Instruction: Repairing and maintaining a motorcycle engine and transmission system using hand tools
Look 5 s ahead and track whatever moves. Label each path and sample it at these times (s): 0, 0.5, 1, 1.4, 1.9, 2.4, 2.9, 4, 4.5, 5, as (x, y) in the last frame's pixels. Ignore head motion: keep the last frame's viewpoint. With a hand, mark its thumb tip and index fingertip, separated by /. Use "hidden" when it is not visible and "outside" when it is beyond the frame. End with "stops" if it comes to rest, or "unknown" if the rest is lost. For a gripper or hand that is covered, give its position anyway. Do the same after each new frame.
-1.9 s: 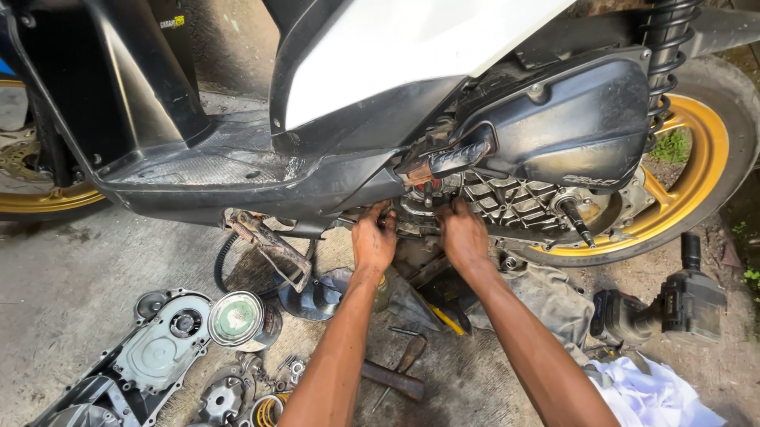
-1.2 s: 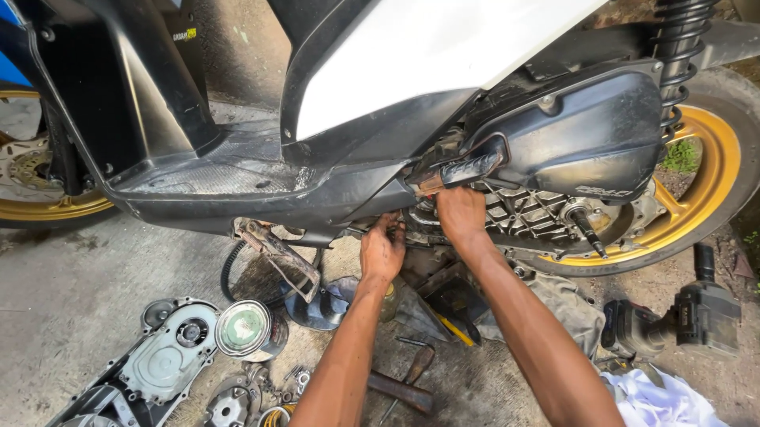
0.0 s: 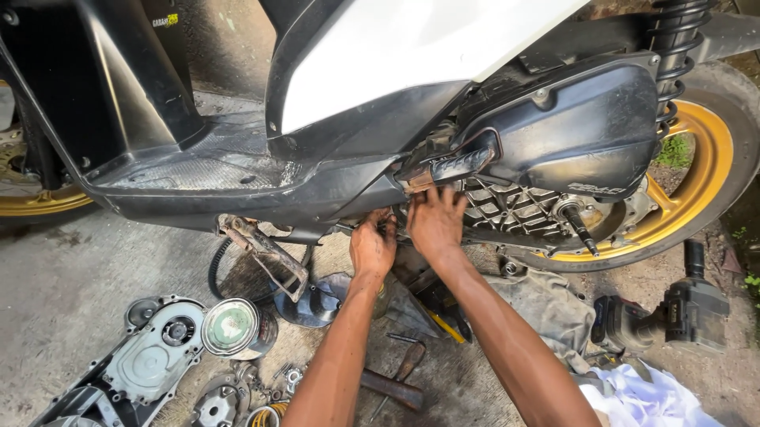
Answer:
left hand: (390, 221)/(389, 214) (390, 223)/(390, 214) (392, 221)/(389, 215) (408, 220)/(408, 214) (413, 216)/(414, 211) (405, 219)/(412, 212) (404, 219)/(409, 217) (409, 214)/(409, 215) (400, 226)/(401, 213) (407, 234)/(412, 225)
right hand: (416, 209)/(420, 204) (421, 205)/(428, 202) (420, 207)/(424, 206) (420, 205)/(428, 201) (423, 206)/(429, 195) (424, 209)/(425, 199) (420, 212)/(426, 203) (415, 209)/(418, 199) (418, 195)/(416, 205) (449, 228)/(452, 227)

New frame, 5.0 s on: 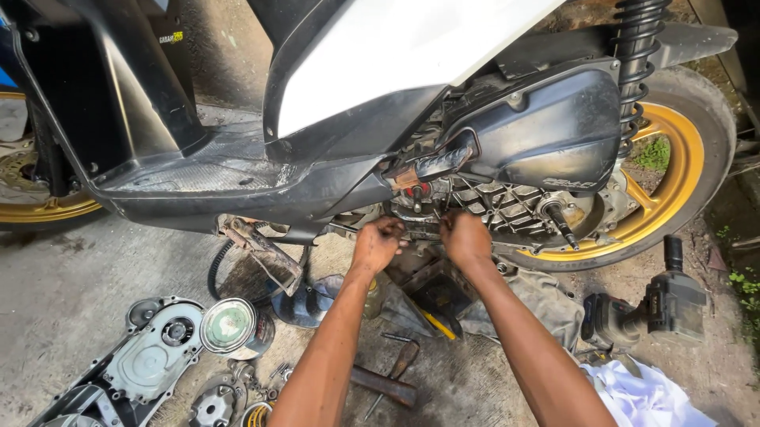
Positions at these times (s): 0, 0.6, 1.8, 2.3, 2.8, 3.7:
left hand: (402, 231)/(406, 223) (422, 232)/(412, 230) (388, 214)/(384, 214) stops
right hand: (442, 226)/(445, 225) (424, 243)/(429, 236) (443, 195)/(445, 195) (439, 196)/(439, 192) (442, 199)/(443, 196) (436, 195)/(432, 192)

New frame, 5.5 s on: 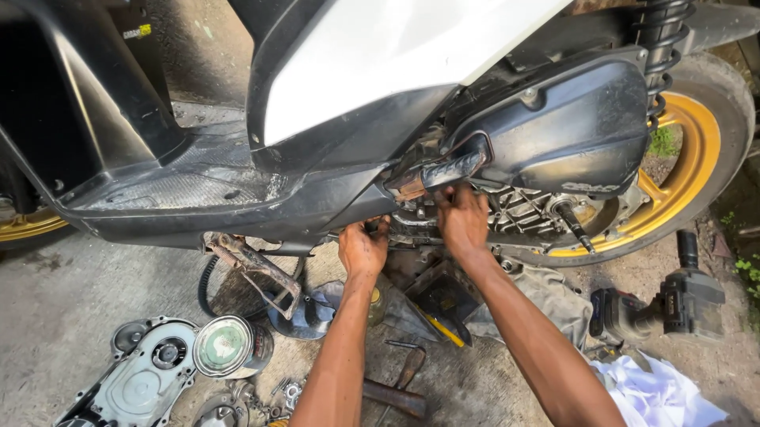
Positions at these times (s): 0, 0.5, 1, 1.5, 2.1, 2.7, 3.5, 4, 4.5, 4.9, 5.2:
small silver bolt: hidden hidden hidden hidden hidden hidden hidden hidden hidden (431, 250) (420, 270)
left hand: (388, 221)/(380, 225) (388, 219)/(381, 221) (388, 220)/(380, 224) (387, 221)/(376, 221) (382, 222)/(375, 225) (385, 222)/(379, 224) (387, 220)/(378, 224) (387, 221)/(379, 225) (388, 219)/(382, 224) (423, 244)/(415, 242) (420, 255)/(414, 251)
right hand: (440, 205)/(436, 200) (438, 203)/(431, 195) (440, 202)/(436, 198) (444, 208)/(441, 203) (443, 209)/(435, 201) (436, 208)/(429, 203) (444, 208)/(436, 196) (449, 218)/(438, 198) (452, 225)/(448, 214) (437, 257)/(437, 245) (433, 268)/(434, 264)

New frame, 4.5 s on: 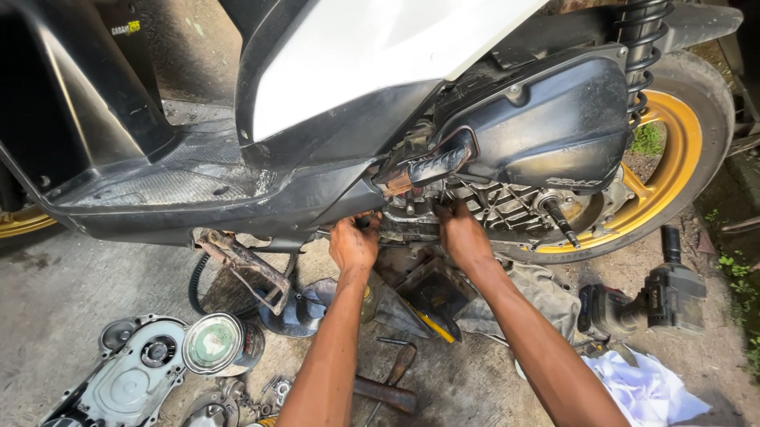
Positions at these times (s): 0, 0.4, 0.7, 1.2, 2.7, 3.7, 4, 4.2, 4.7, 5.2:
black-handled cleaning brush: (436, 293) (436, 293) (436, 293) (443, 304) (457, 219) (446, 235) (432, 232) (456, 242) (527, 263) (463, 244)
small silver bolt: hidden (418, 247) (408, 266) (390, 272) (385, 237) (381, 243) stops
left hand: (376, 217)/(370, 221) (411, 240)/(404, 239) (408, 251)/(402, 248) (397, 252)/(396, 251) (387, 226)/(381, 219) (383, 228)/(379, 225) (381, 228)/(378, 225) (383, 229)/(381, 226) (386, 231)/(384, 227) (388, 233)/(385, 227)
right hand: (440, 223)/(436, 211) (425, 253)/(425, 242) (421, 264)/(422, 260) (458, 346)/(438, 330) (439, 224)/(438, 214) (430, 232)/(430, 226) (420, 238)/(416, 227) (441, 242)/(434, 235) (519, 268)/(514, 257) (456, 250)/(450, 243)

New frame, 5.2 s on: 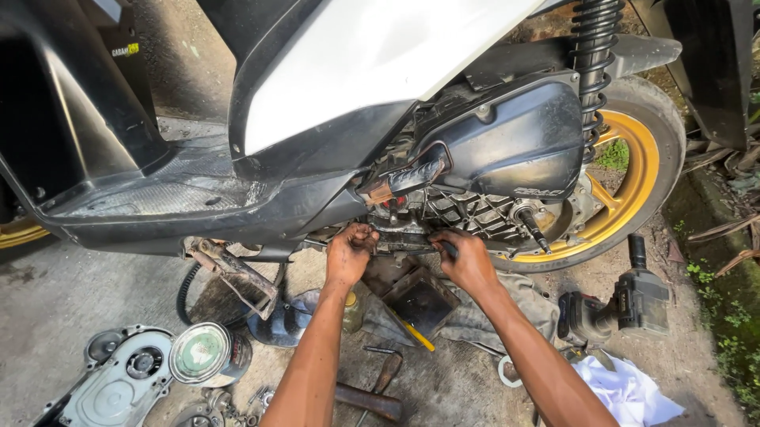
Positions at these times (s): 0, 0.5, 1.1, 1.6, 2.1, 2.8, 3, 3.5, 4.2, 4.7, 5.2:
black-handled cleaning brush: (446, 247) (426, 241) (436, 238) (429, 235) (399, 231) (398, 237) (403, 227) (396, 231) (380, 244) (388, 244) (377, 243)
left hand: (376, 237)/(373, 232) (371, 238)/(366, 232) (371, 240)/(367, 236) (371, 240)/(367, 235) (371, 241)/(366, 234) (370, 241)/(366, 234) (371, 242)/(367, 235) (372, 242)/(368, 234) (361, 249)/(363, 242) (354, 237)/(351, 230) (354, 236)/(351, 229)
right hand: (440, 251)/(433, 244) (419, 233)/(415, 227) (424, 230)/(421, 223) (417, 230)/(413, 222) (402, 230)/(392, 216) (398, 234)/(386, 227) (405, 222)/(393, 217) (396, 223)/(387, 214) (373, 238)/(370, 235) (380, 231)/(379, 229) (378, 232)/(372, 233)

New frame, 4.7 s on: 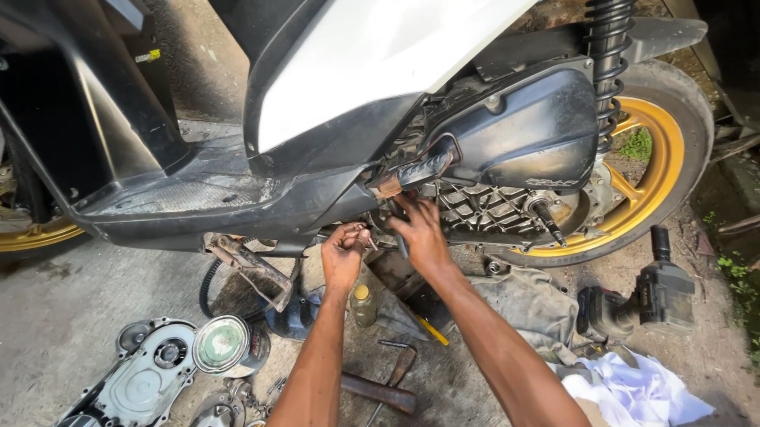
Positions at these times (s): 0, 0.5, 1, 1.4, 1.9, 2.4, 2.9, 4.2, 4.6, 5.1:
black-handled cleaning brush: (399, 240) (388, 238) (419, 214) (413, 254) (394, 243) (409, 256) (397, 253) (386, 239) (418, 232) (391, 242)
right hand: (391, 227)/(389, 224) (388, 227)/(382, 228) (404, 214)/(399, 215) (403, 250)/(398, 249) (392, 238)/(385, 234) (406, 254)/(397, 249) (398, 257)/(393, 243) (385, 229)/(380, 229) (400, 235)/(405, 225) (384, 229)/(387, 227)

